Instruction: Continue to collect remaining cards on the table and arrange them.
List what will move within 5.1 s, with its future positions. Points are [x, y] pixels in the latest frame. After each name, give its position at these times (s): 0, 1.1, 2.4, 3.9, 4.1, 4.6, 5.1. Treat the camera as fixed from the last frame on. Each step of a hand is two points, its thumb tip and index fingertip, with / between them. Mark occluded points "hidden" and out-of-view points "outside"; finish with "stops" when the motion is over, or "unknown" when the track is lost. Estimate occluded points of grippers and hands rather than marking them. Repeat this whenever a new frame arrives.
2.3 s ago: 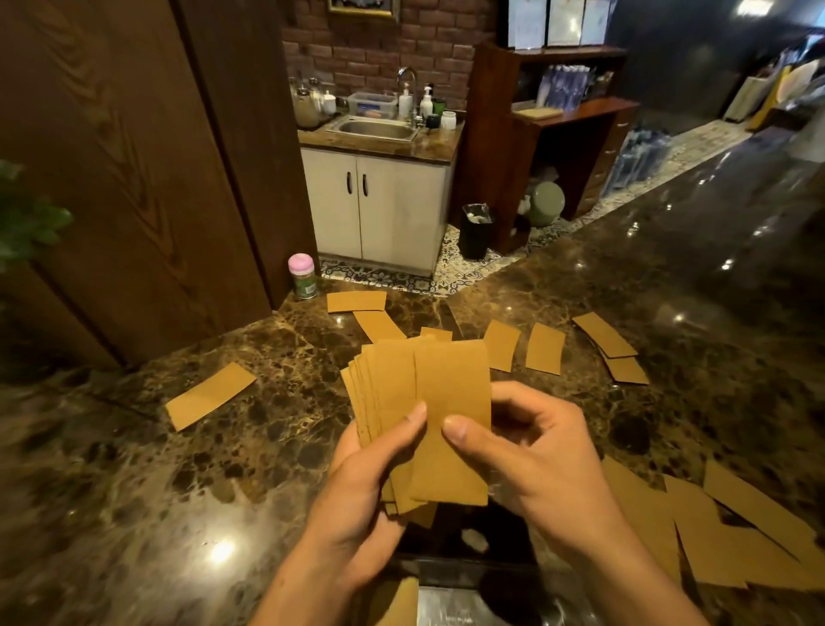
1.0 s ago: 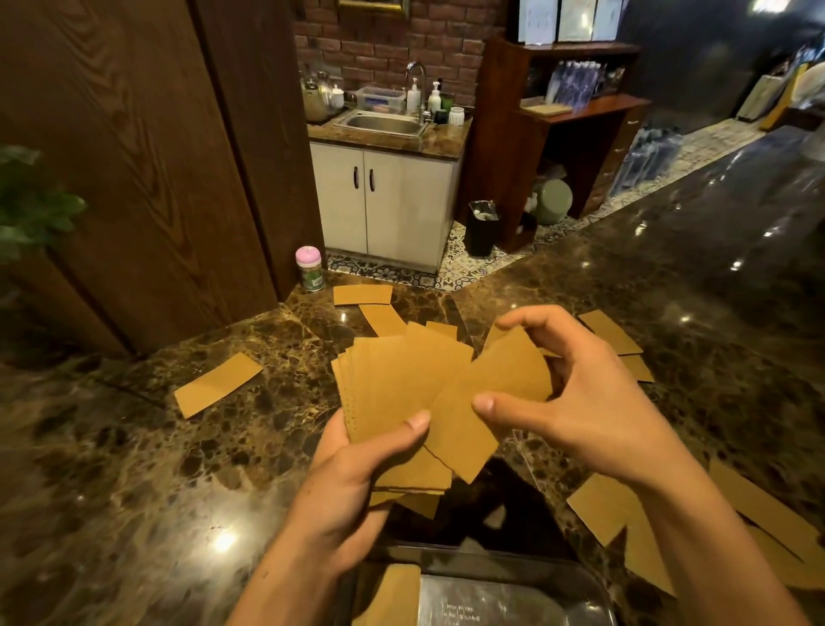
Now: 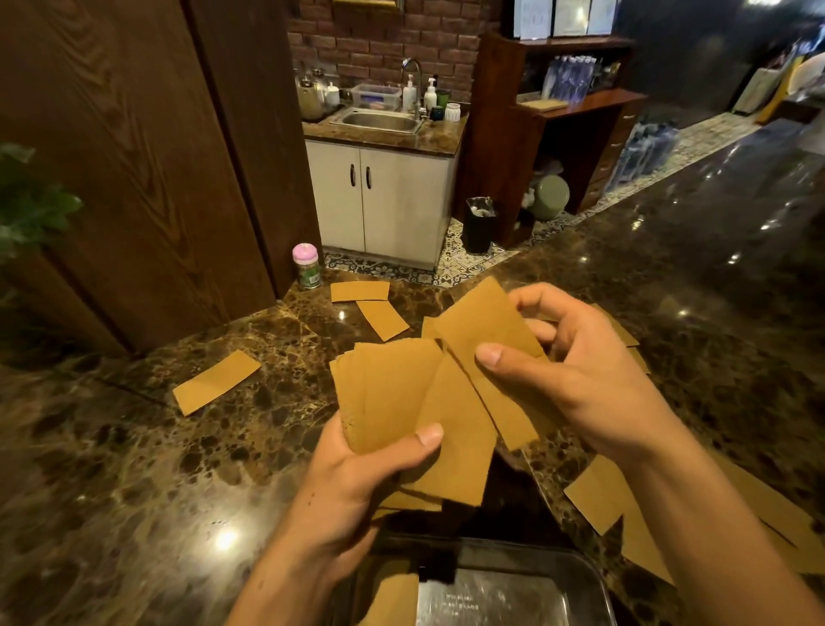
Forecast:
stack of brown cards: [438, 394] [427, 392] [447, 388] [448, 411] [440, 391] [426, 405] [438, 399]
left hand: [448, 455]/[425, 394] [409, 399]/[391, 361] [440, 435]/[432, 393] [418, 418]/[416, 376] [407, 397]/[401, 368] [408, 382]/[404, 360] [441, 401]/[415, 361]
right hand: [486, 354]/[487, 313] [471, 367]/[458, 355] [496, 348]/[479, 332] [492, 393]/[462, 366] [486, 359]/[473, 358] [473, 380]/[450, 361] [497, 364]/[474, 345]

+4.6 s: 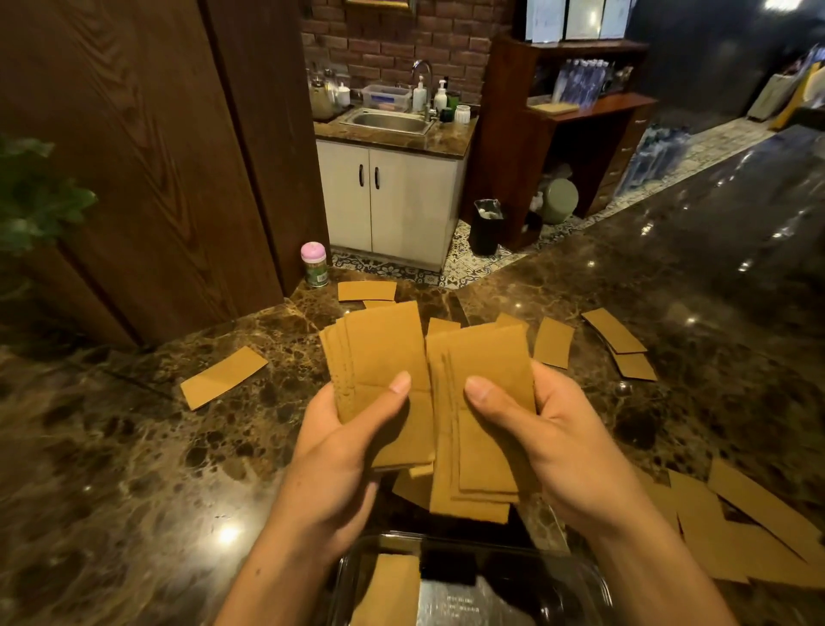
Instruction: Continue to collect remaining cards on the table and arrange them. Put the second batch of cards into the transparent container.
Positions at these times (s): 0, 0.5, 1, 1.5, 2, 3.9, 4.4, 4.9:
stack of brown cards: [432, 407] [444, 400] [445, 408] [462, 394] [464, 396] [483, 542] outside outside
left hand: [414, 383]/[411, 361] [447, 402]/[421, 362] [434, 394]/[426, 360] [414, 384]/[433, 355] [422, 385]/[423, 349] [465, 469]/[471, 406] outside/[389, 560] outside/[379, 615]
right hand: [479, 382]/[456, 363] [504, 368]/[480, 347] [477, 381]/[465, 357] [502, 372]/[485, 347] [516, 377]/[493, 347] outside/[451, 542] outside outside/[436, 614]

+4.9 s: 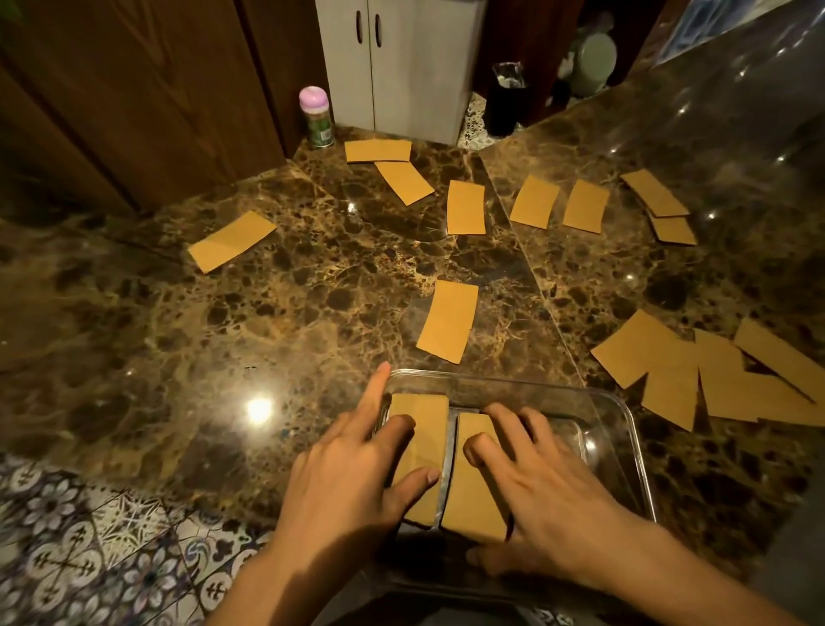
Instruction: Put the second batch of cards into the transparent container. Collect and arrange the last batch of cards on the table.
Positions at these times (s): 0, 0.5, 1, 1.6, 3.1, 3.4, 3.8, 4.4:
stack of brown cards: [472, 480] [467, 468] [469, 463] hidden hidden [491, 402] stops
bunch of brown cards: [709, 374] [709, 374] [709, 374] [682, 371] [685, 329] [551, 292] [524, 293] [509, 222]
brown card: [449, 320] [449, 320] [449, 320] [449, 320] [449, 320] [449, 320] [467, 324] hidden
left hand: [444, 476]/[413, 439] [446, 519]/[424, 447] [405, 572]/[413, 471] [704, 355]/[631, 322] [569, 277]/[562, 260] [516, 258]/[510, 245] [481, 322]/[426, 271] [503, 175]/[493, 179]
right hand: [466, 559]/[464, 441] [463, 544]/[469, 451] [470, 534]/[463, 445] [761, 346]/[761, 312] [691, 325]/[696, 309] [571, 274]/[563, 264] [517, 276]/[514, 269] [529, 193]/[517, 194]

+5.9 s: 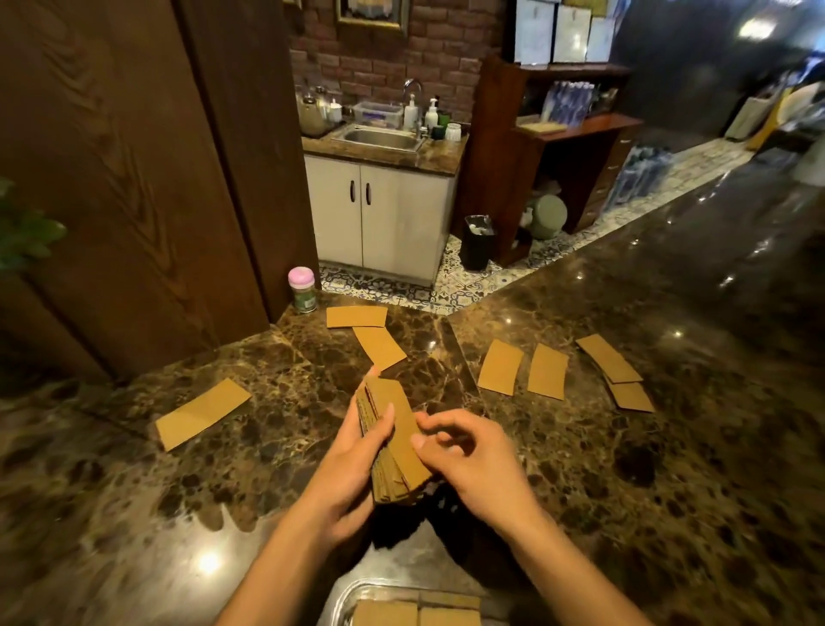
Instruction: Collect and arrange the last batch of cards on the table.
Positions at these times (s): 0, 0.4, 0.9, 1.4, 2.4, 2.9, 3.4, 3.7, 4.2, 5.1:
bunch of brown cards: [393, 439] [426, 494] [440, 481] [435, 458] [441, 481] [429, 484] [431, 459] [437, 458] [459, 429] [441, 452]
left hand: [394, 409]/[387, 367] [420, 428]/[429, 374] [445, 462]/[468, 442] [449, 485]/[428, 431] [467, 525]/[433, 443] [463, 484]/[438, 439] [430, 464]/[411, 416] [433, 459]/[408, 406] [449, 443]/[431, 416] [439, 477]/[400, 414]
right hand: [411, 440]/[416, 424] [424, 596]/[443, 472] [413, 608]/[424, 441] [479, 451]/[469, 441] [478, 454]/[474, 381] [468, 555]/[470, 505] [476, 450]/[460, 422] [480, 457]/[465, 429] [476, 425]/[475, 431] [492, 465]/[481, 409]

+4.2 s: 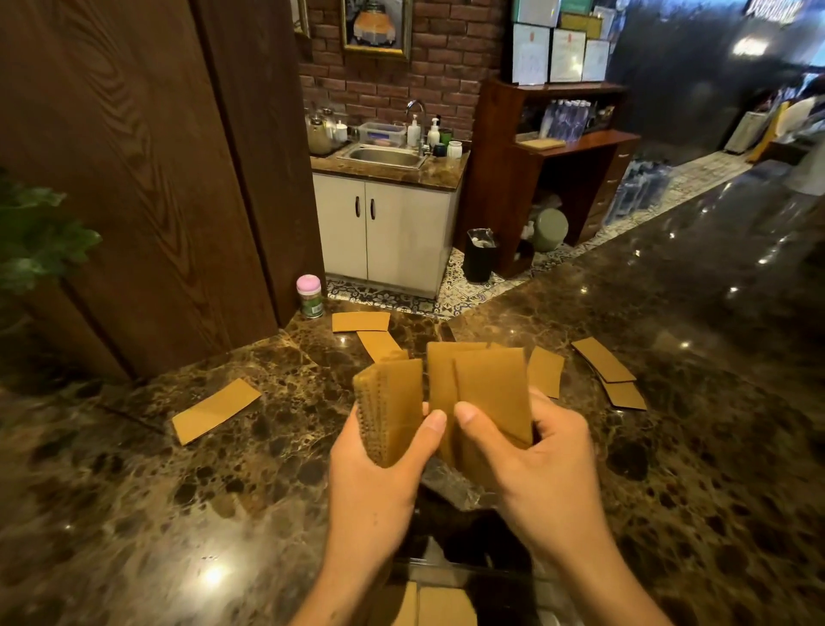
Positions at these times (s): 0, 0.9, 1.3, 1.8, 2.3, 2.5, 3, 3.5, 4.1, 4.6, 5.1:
bunch of brown cards: [451, 407] [434, 425] [449, 435] [460, 418] [456, 432] [454, 417] [450, 419] [457, 412] [448, 425] [463, 422] [462, 424]
left hand: [442, 417]/[426, 396] [432, 444]/[398, 395] [440, 443]/[435, 410] [450, 437]/[417, 391] [443, 435]/[417, 382] [433, 415]/[422, 384] [437, 429]/[415, 383] [431, 416]/[401, 379] [432, 414]/[427, 391] [413, 406]/[431, 390] [404, 405]/[425, 394]
right hand: [466, 402]/[466, 409] [479, 434]/[471, 388] [479, 453]/[470, 402] [511, 401]/[494, 372] [489, 445]/[470, 418] [491, 414]/[482, 405] [485, 398]/[466, 372] [497, 388]/[482, 374] [467, 395]/[455, 371] [493, 399]/[479, 366] [507, 401]/[489, 370]

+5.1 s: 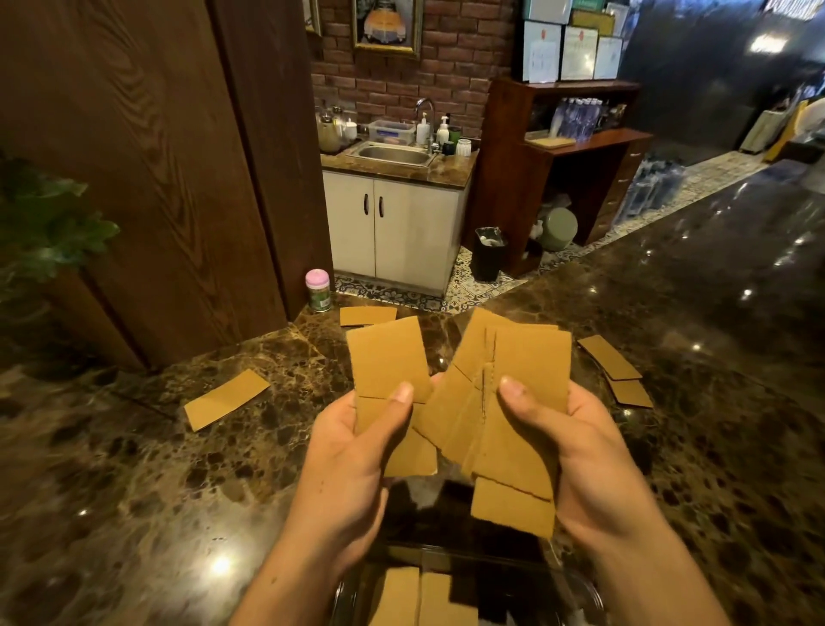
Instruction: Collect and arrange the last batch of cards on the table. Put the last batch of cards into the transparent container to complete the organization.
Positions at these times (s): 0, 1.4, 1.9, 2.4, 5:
bunch of brown cards: [464, 410] hidden hidden outside hidden

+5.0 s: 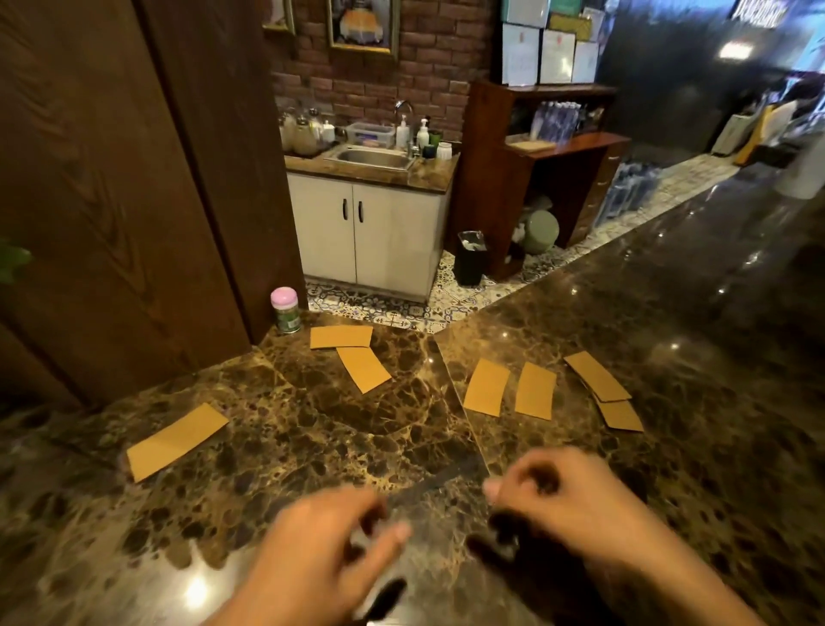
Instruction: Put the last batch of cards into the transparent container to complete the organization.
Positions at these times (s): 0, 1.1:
brown card: [340, 336] [331, 351]
brown card: [535, 391] [484, 377]
left hand: [401, 538]/[385, 529] [341, 365]/[312, 340]
right hand: [481, 497]/[503, 516] [465, 375]/[497, 380]

